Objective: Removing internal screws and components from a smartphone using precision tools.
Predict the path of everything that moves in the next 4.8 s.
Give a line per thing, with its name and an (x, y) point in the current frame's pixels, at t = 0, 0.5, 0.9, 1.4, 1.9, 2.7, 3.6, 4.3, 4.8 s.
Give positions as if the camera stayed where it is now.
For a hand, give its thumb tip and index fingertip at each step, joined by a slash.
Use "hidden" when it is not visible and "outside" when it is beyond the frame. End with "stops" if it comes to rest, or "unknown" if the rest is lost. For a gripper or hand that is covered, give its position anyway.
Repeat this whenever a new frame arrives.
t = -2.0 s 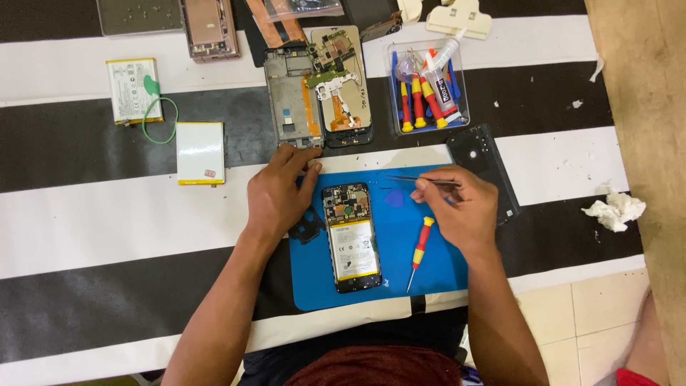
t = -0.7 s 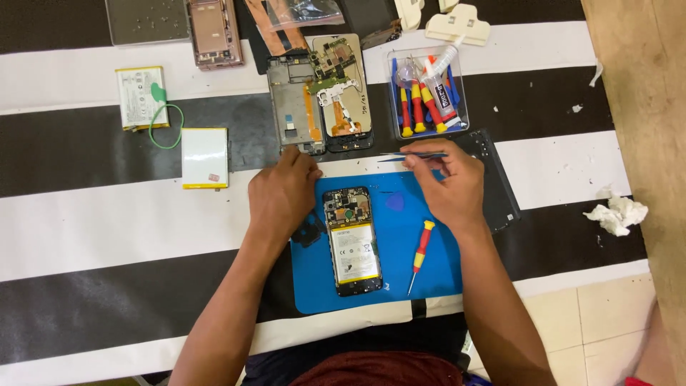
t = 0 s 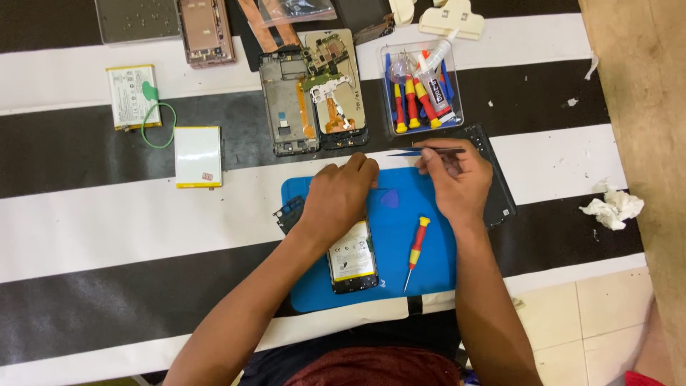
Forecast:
metal tweezers: (427, 152) (430, 153) (410, 160) (406, 162) (420, 167) stops
left hand: (369, 179)/(371, 177) (359, 166)/(358, 155) (356, 166)/(355, 159) (357, 162)/(356, 156) (357, 163)/(357, 160) (353, 159)/(356, 163) (359, 157)/(356, 161) (360, 155)/(365, 163) (360, 154)/(360, 165)
right hand: (427, 151)/(427, 143) (428, 150)/(429, 144) (411, 160)/(410, 153) (407, 160)/(406, 154) (416, 165)/(413, 161) stops

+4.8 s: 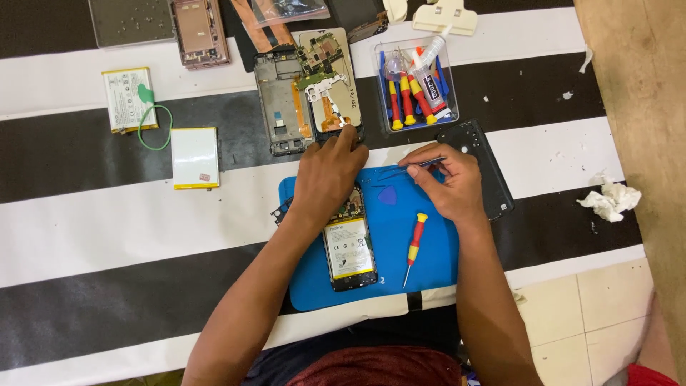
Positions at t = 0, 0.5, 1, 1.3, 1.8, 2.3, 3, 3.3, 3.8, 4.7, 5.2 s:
metal tweezers: (414, 166) (415, 165) (416, 166) (418, 167) (419, 165) (420, 158) (442, 153) (433, 158) (428, 152) stops
left hand: (356, 152)/(356, 163) (357, 152)/(362, 153) (355, 156)/(353, 148) (373, 157)/(369, 158) (380, 174)/(386, 150) (381, 167)/(390, 145) (384, 158)/(394, 127) (333, 151)/(336, 132) (304, 155)/(310, 143) (295, 150)/(304, 142) (294, 150)/(304, 142)
right hand: (410, 165)/(409, 160) (411, 164)/(409, 159) (410, 166)/(410, 161) (412, 165)/(412, 162) (414, 163)/(414, 158) (419, 156)/(420, 154) (441, 146)/(440, 144) (428, 151)/(428, 147) (424, 150)/(423, 146) (431, 145)/(428, 143) (431, 144)/(428, 143)

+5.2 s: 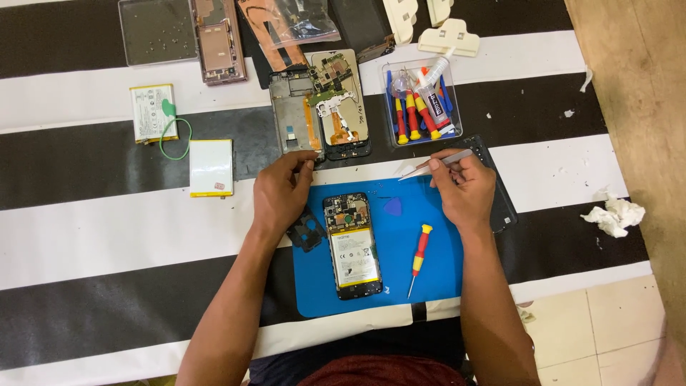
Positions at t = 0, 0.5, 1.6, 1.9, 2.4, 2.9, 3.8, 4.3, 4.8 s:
metal tweezers: (435, 165) (436, 165) (403, 178) (390, 178) (396, 171) (414, 166) (392, 187) stops
left hand: (304, 162)/(314, 155) (305, 162)/(314, 155) (308, 163)/(315, 155) (313, 165)/(319, 157) (331, 274)/(341, 191) (336, 265)/(352, 184) (343, 262)/(352, 197) stops
right hand: (435, 159)/(433, 157) (437, 157)/(434, 157) (402, 176)/(398, 172) (389, 178)/(385, 170) (394, 168)/(391, 161) (410, 165)/(407, 158) (388, 186)/(387, 178) stops

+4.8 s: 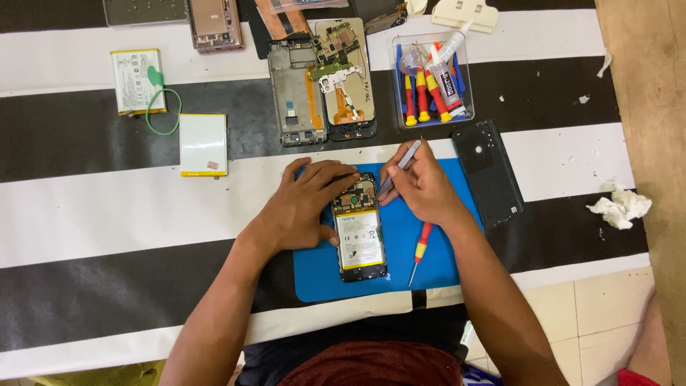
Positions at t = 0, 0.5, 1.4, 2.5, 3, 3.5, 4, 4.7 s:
metal tweezers: (399, 169) (399, 170) (399, 169) (401, 168) (405, 163) (400, 170) (417, 160) (395, 172)
left hand: (344, 249)/(355, 181) (345, 248)/(355, 181) (345, 249)/(355, 180) outside/(653, 346) unknown
right hand: (394, 170)/(395, 161) (394, 170)/(396, 159) (397, 166)/(397, 158) (397, 165)/(399, 156) (400, 162)/(402, 152) (397, 167)/(399, 159) (409, 162)/(414, 151) (391, 172)/(394, 160)

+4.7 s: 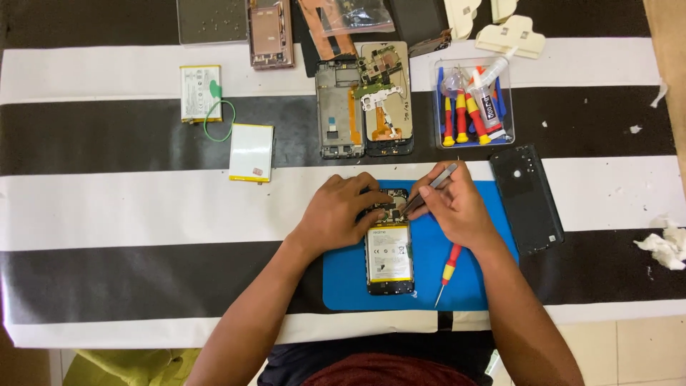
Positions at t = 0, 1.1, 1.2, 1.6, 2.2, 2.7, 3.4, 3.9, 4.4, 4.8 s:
metal tweezers: (430, 189) (445, 184) (446, 183) (443, 183) (442, 183) (441, 184) (451, 171) (442, 176) stops
green fingerprint sensor with flex cable: (383, 211) (358, 197) (356, 191) (360, 182) (365, 176) (366, 175) stops
left hand: (385, 211)/(389, 201) (360, 193)/(355, 194) (357, 190)/(351, 192) (360, 179)/(357, 181) (357, 175)/(361, 172) (356, 176)/(363, 173) (367, 187)/(371, 182) (370, 190)/(371, 190) (372, 192)/(372, 192) (373, 196)/(371, 196)
right hand: (425, 189)/(429, 177) (444, 183)/(452, 164) (444, 182)/(453, 162) (439, 184)/(447, 164) (438, 184)/(446, 165) (437, 183)/(444, 165) (446, 174)/(455, 161) stops

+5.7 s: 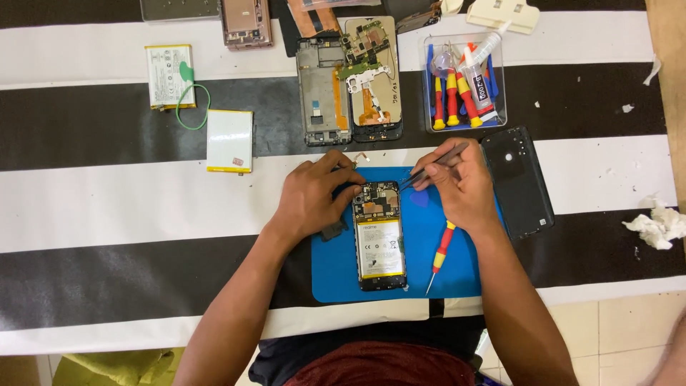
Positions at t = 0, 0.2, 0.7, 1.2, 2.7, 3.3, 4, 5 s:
metal tweezers: (433, 166) (432, 170) (430, 174) (418, 187) hidden hidden hidden hidden
red and yellow precision screwdriver: (441, 253) (441, 253) (441, 253) (441, 253) (460, 234) (433, 156) (424, 162) (429, 162)
left hand: (362, 185)/(360, 184) (362, 185)/(360, 184) (362, 185)/(359, 184) (361, 185)/(359, 184) (359, 183)/(363, 181) (360, 183)/(363, 181) (354, 179)/(360, 175) (357, 167)/(353, 159)
right hand: (431, 164)/(436, 151) (429, 166)/(434, 154) (427, 171)/(431, 160) (411, 187)/(415, 176) (459, 217)/(463, 193) (428, 158)/(410, 138) (412, 166)/(407, 158) (441, 169)/(436, 163)

